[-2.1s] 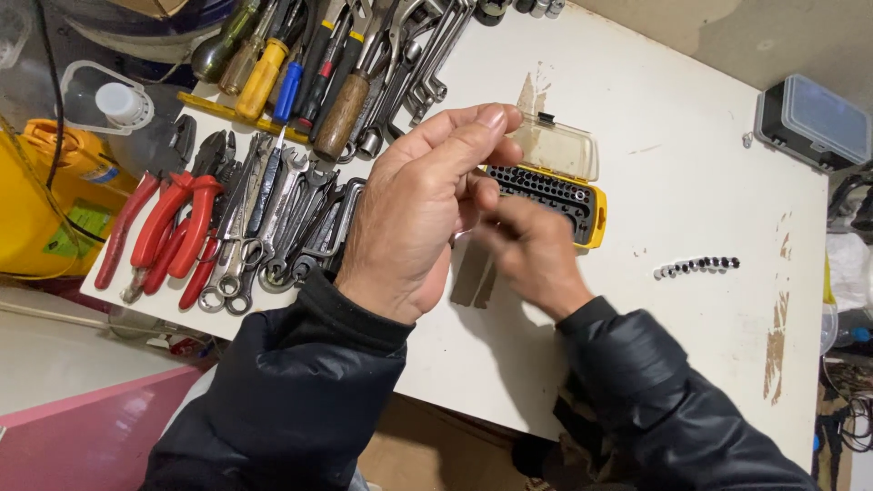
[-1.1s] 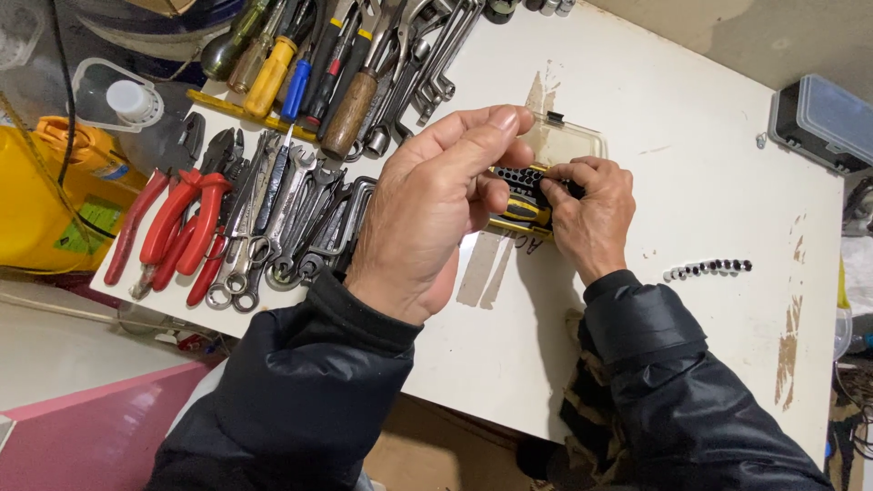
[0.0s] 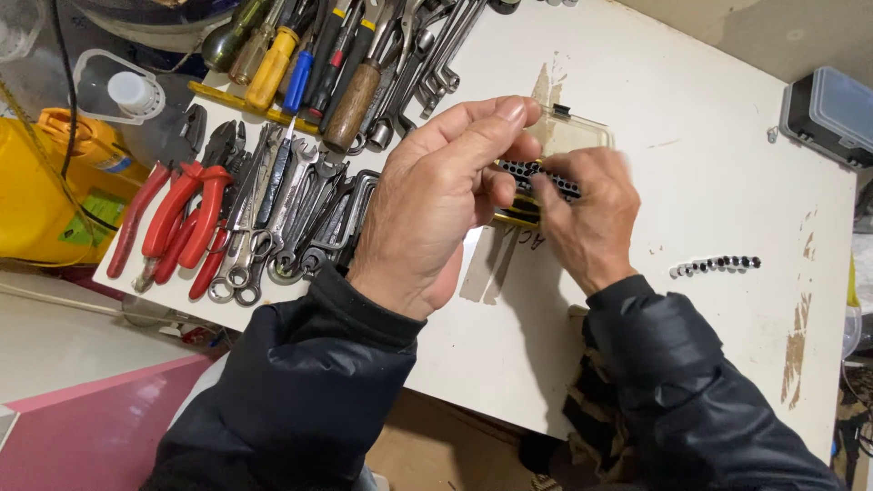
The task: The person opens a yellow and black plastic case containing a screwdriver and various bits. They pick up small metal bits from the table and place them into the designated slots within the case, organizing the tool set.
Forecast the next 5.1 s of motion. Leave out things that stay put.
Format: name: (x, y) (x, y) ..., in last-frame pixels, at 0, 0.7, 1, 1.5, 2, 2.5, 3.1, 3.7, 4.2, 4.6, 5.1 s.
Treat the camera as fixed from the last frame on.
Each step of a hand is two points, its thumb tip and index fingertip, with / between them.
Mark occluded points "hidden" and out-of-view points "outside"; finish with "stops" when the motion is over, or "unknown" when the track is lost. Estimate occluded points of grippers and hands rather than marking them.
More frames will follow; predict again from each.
right hand: (538, 173)/(549, 173) (475, 240)/(480, 251) (470, 239)/(472, 235) (475, 243)/(462, 231) (490, 272)/(460, 215) (524, 192)/(520, 188) (574, 184)/(574, 180) (562, 181)/(560, 177) (559, 177)/(551, 173) stops

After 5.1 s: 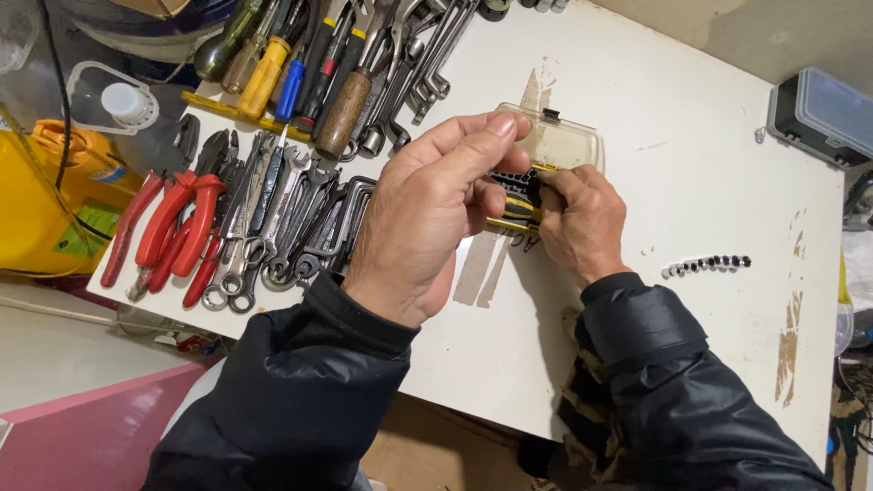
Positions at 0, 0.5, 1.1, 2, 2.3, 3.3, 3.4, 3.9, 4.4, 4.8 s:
right hand: (552, 186)/(541, 177) (465, 240)/(471, 242) (464, 243)/(476, 259) (548, 178)/(550, 174) (555, 178)/(558, 173) (555, 182)/(551, 176) (552, 183)/(549, 177) (478, 228)/(469, 224) (456, 238)/(465, 233) (461, 239)/(466, 240)

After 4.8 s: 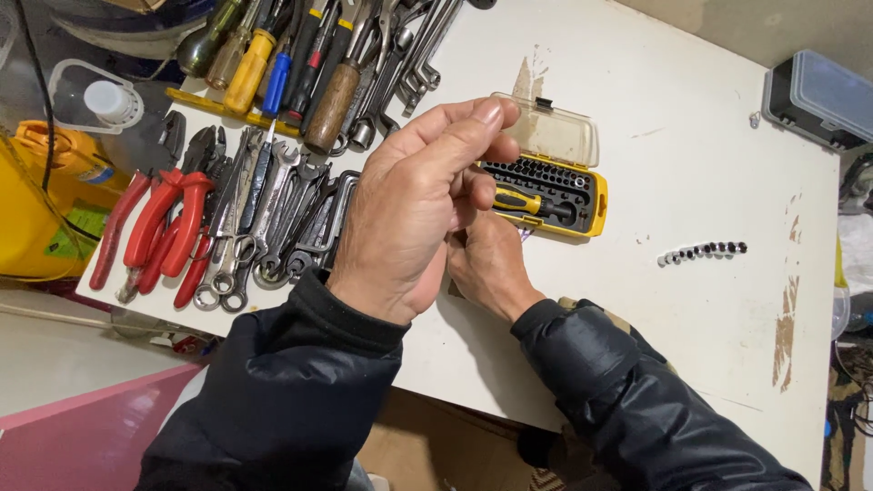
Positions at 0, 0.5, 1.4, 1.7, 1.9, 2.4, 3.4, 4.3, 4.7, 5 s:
right hand: (455, 235)/(460, 235) (451, 227)/(457, 227) (552, 181)/(558, 171) (556, 181)/(562, 173) (557, 180)/(560, 171) (556, 179)/(550, 170) (441, 238)/(443, 241) (425, 254)/(436, 240) (450, 253)/(450, 250) (443, 247)/(436, 228)

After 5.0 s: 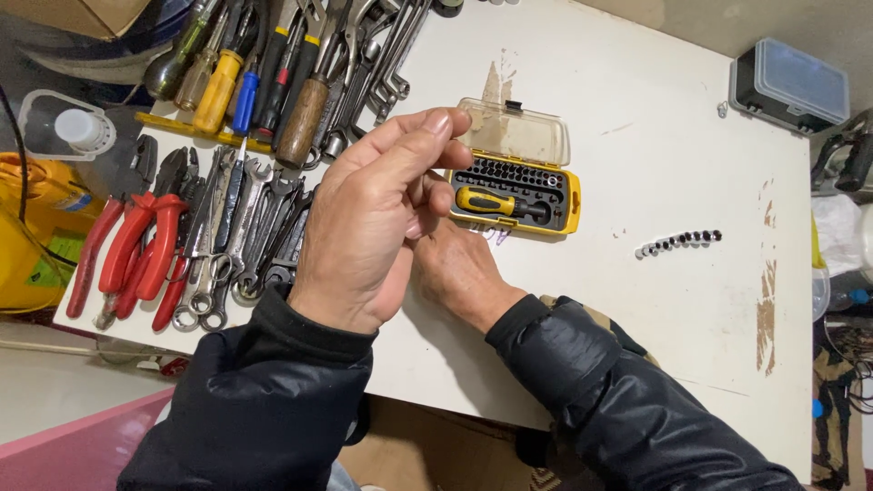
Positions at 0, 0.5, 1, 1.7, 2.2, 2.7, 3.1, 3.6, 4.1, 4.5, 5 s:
yellow bit case with clear lid: (513, 183) (513, 183) (513, 183) (513, 183) (513, 183) (513, 183) (514, 184) (514, 190) (499, 228) (496, 219) (496, 219)
camouflage cloth: (607, 325) (607, 325) (607, 325) (607, 325) (607, 325) (607, 325) (607, 325) (607, 325) (607, 325) (607, 325) (616, 433)
left hand: (440, 123)/(464, 123) (439, 124)/(464, 123) (441, 125)/(466, 125) (443, 126)/(469, 125) (445, 123)/(469, 125) (451, 128)/(473, 130) (455, 131)/(478, 131) (466, 148)/(486, 145) (455, 189)/(477, 183) (417, 196)/(420, 164) (388, 253)/(390, 227)
right hand: (422, 253)/(414, 235) (429, 266)/(412, 235) (547, 160)/(555, 151) (534, 178)/(537, 172) (559, 170)/(560, 162) (574, 177)/(575, 165) (582, 188)/(579, 172) (581, 203)/(574, 186) (569, 240)/(561, 225) (588, 261)/(591, 234) (588, 368)/(590, 322)

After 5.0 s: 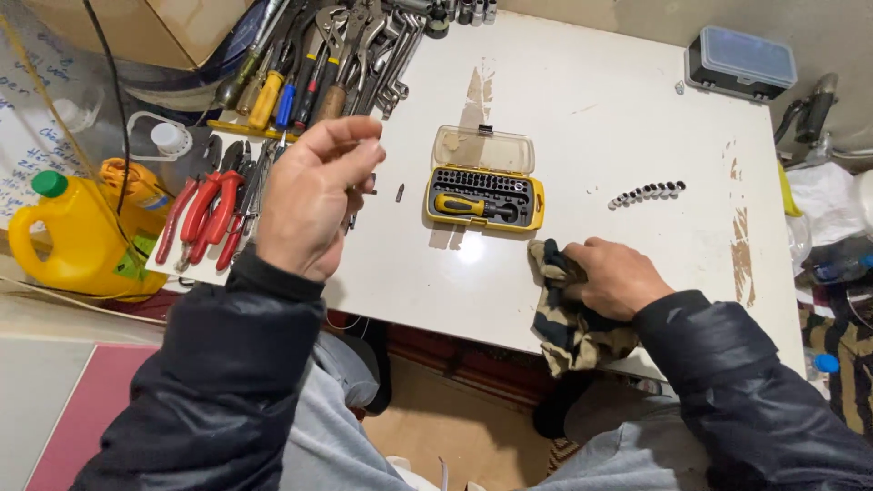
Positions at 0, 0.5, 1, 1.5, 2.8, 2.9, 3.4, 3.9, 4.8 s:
camouflage cloth: (576, 311) (597, 298) (594, 298) (598, 287) (633, 262) stops
small metal screwdriver bit: (400, 192) (400, 192) (400, 192) hidden (532, 227) (535, 224) (543, 217) (539, 219) hidden
left hand: (377, 137)/(379, 126) (406, 211)/(411, 208) (381, 194)/(383, 203) (397, 190)/(393, 188) (534, 218)/(527, 216) (536, 215)/(528, 213) (539, 214)/(536, 208) (538, 211)/(540, 203) (461, 215)/(461, 204)
right hand: (567, 291)/(568, 257) (579, 252)/(588, 219) (554, 254)/(561, 225) (592, 283)/(604, 260) (536, 233)/(529, 230) (540, 229)/(533, 227) (543, 222)/(533, 225) (533, 223)/(533, 222) (526, 221)/(534, 226)

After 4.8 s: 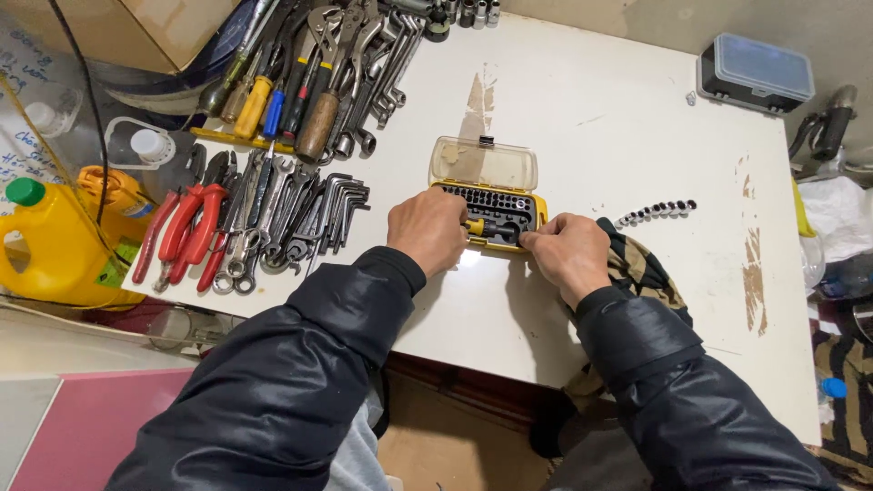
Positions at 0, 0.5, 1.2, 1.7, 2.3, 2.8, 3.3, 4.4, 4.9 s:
right hand: (526, 238)/(535, 243) (521, 237)/(541, 248) (532, 231)/(542, 248) (530, 225)/(545, 234) (533, 239)/(543, 240) (523, 242)/(546, 229) (535, 233)/(550, 210) (528, 211)/(530, 200) (524, 210)/(521, 199)

